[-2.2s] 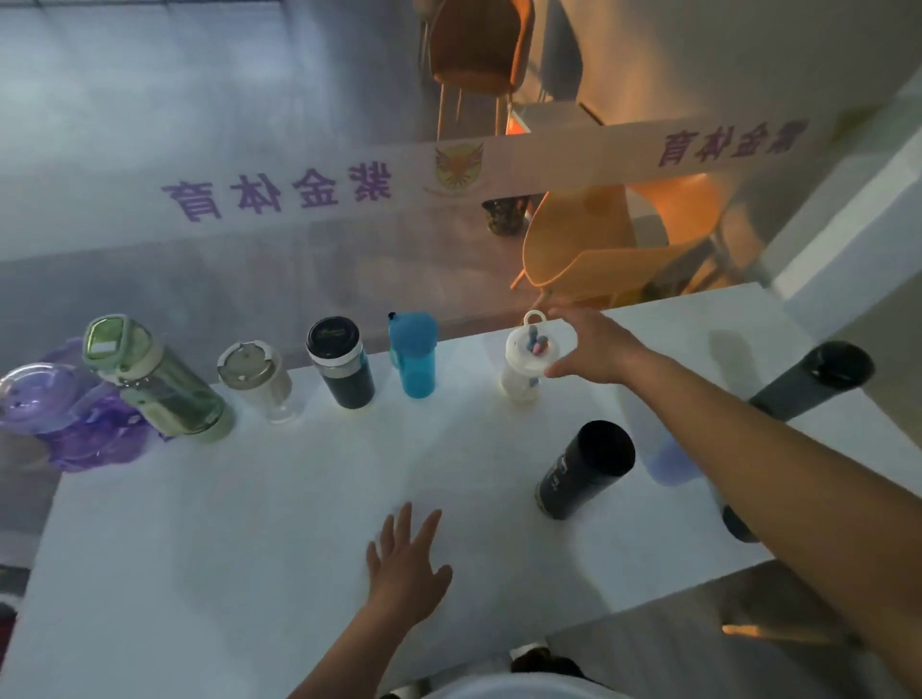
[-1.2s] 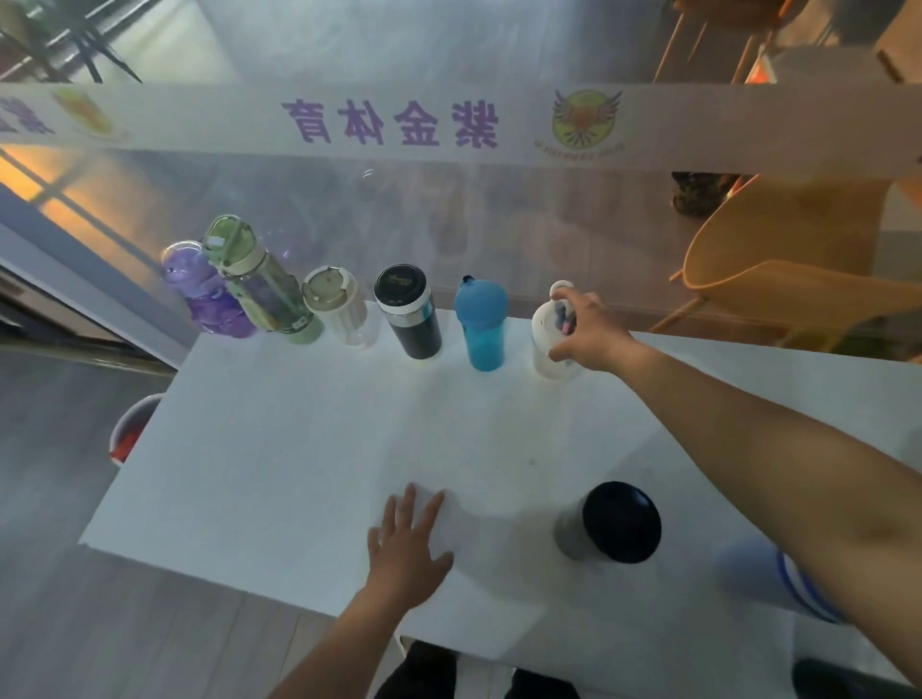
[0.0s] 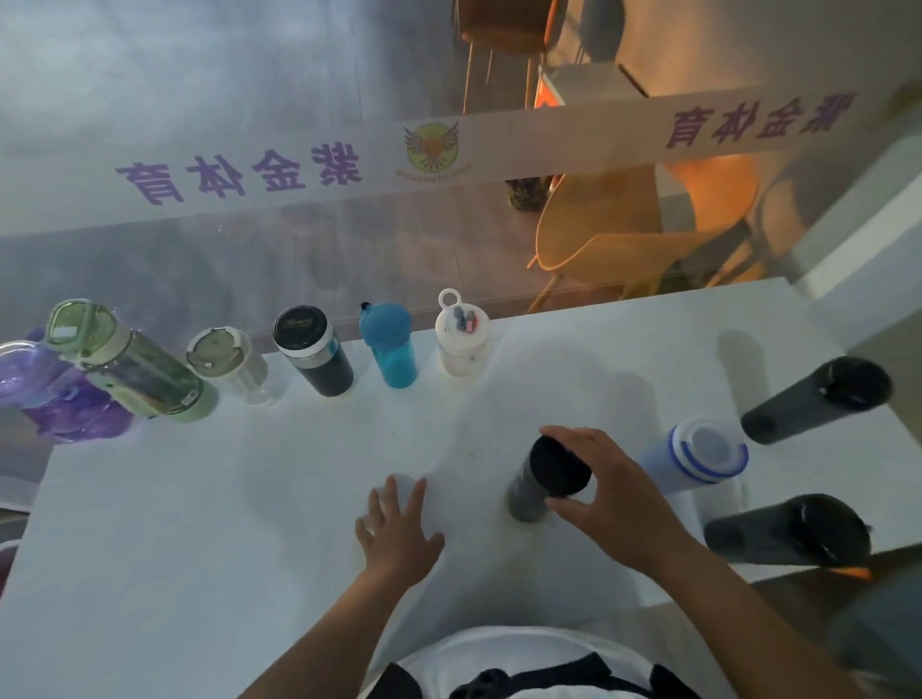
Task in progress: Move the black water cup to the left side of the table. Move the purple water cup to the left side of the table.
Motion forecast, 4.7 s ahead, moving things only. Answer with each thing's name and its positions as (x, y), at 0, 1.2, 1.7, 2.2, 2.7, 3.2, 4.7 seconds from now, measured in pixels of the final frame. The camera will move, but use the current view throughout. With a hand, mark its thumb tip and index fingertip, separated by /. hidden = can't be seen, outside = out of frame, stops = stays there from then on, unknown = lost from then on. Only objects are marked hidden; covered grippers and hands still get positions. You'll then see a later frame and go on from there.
tall slim black thermos: (545, 477) (534, 318) stops
light purple cup with blue-striped lid: (693, 455) (693, 455) (693, 455) (693, 455) (711, 457) (662, 353) (608, 317)
left hand: (440, 529)/(419, 476) (417, 549)/(412, 491) (450, 517)/(439, 471) (566, 502)/(558, 441) (621, 491)/(591, 429) (589, 530)/(549, 478) (561, 535)/(532, 483)
right hand: (548, 500)/(543, 429) (529, 299)/(540, 259) (585, 330)/(604, 301) (767, 482)/(778, 444) (713, 476)/(676, 418) (667, 354)/(637, 311) (613, 318)/(593, 272)

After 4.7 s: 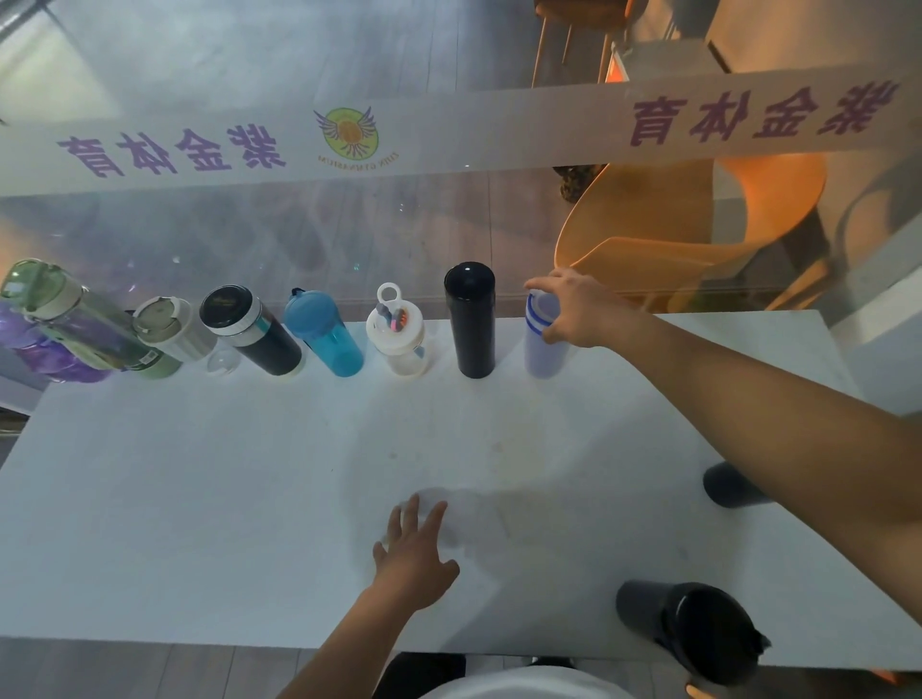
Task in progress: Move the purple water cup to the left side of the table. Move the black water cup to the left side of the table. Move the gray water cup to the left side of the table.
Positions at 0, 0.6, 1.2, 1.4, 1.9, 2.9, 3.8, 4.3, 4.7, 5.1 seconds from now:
black bottle with wrist strap: (691, 627) (691, 627) (655, 533) (650, 406) (621, 332) (631, 331) stops
dark gray bottle with black lid: (732, 486) (732, 486) (732, 486) (732, 486) (732, 486) (732, 486) (790, 429) (738, 338) stops
left hand: (452, 558)/(441, 497) (512, 551)/(499, 488) (510, 557)/(503, 495) (497, 564)/(495, 503) (479, 583)/(481, 515) (527, 536)/(520, 483) (540, 548)/(529, 485) (523, 556)/(526, 494) stops
right hand: (542, 337)/(531, 282) (658, 546)/(641, 483) (701, 569)/(665, 493) (677, 425)/(661, 363) (627, 330)/(626, 282) (728, 367)/(731, 319) (794, 427)/(803, 365) (734, 328)/(749, 282) (730, 328)/(747, 282) (724, 321)/(753, 271)

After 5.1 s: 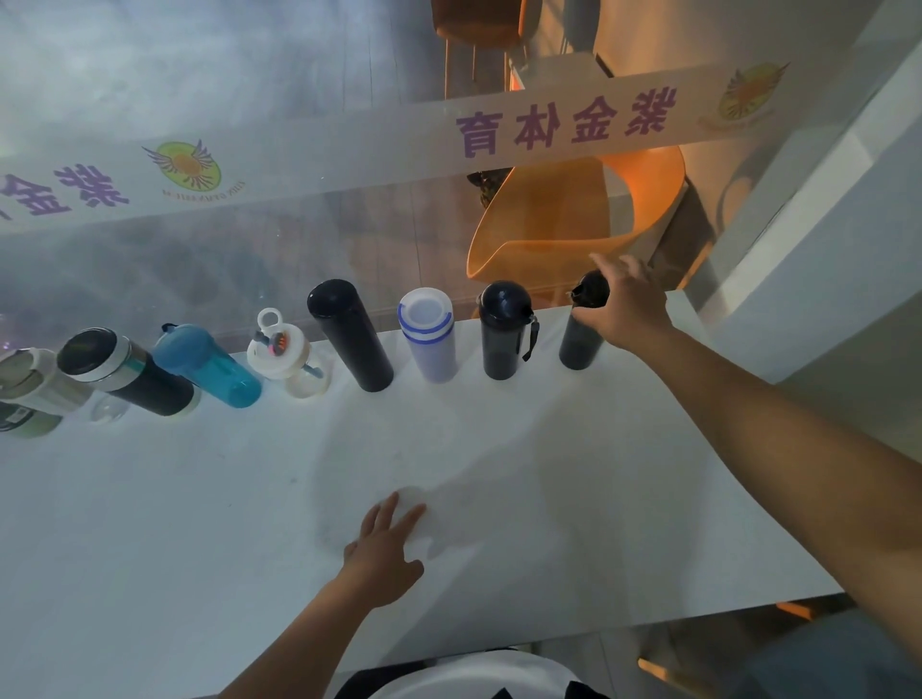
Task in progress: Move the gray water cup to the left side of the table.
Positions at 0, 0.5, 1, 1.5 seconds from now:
dark gray bottle with black lid: (583, 323) (596, 304) (596, 304) (583, 323)
right hand: (573, 309)/(593, 261) (502, 334)/(494, 277) (499, 324)/(503, 266) (591, 317)/(589, 273)

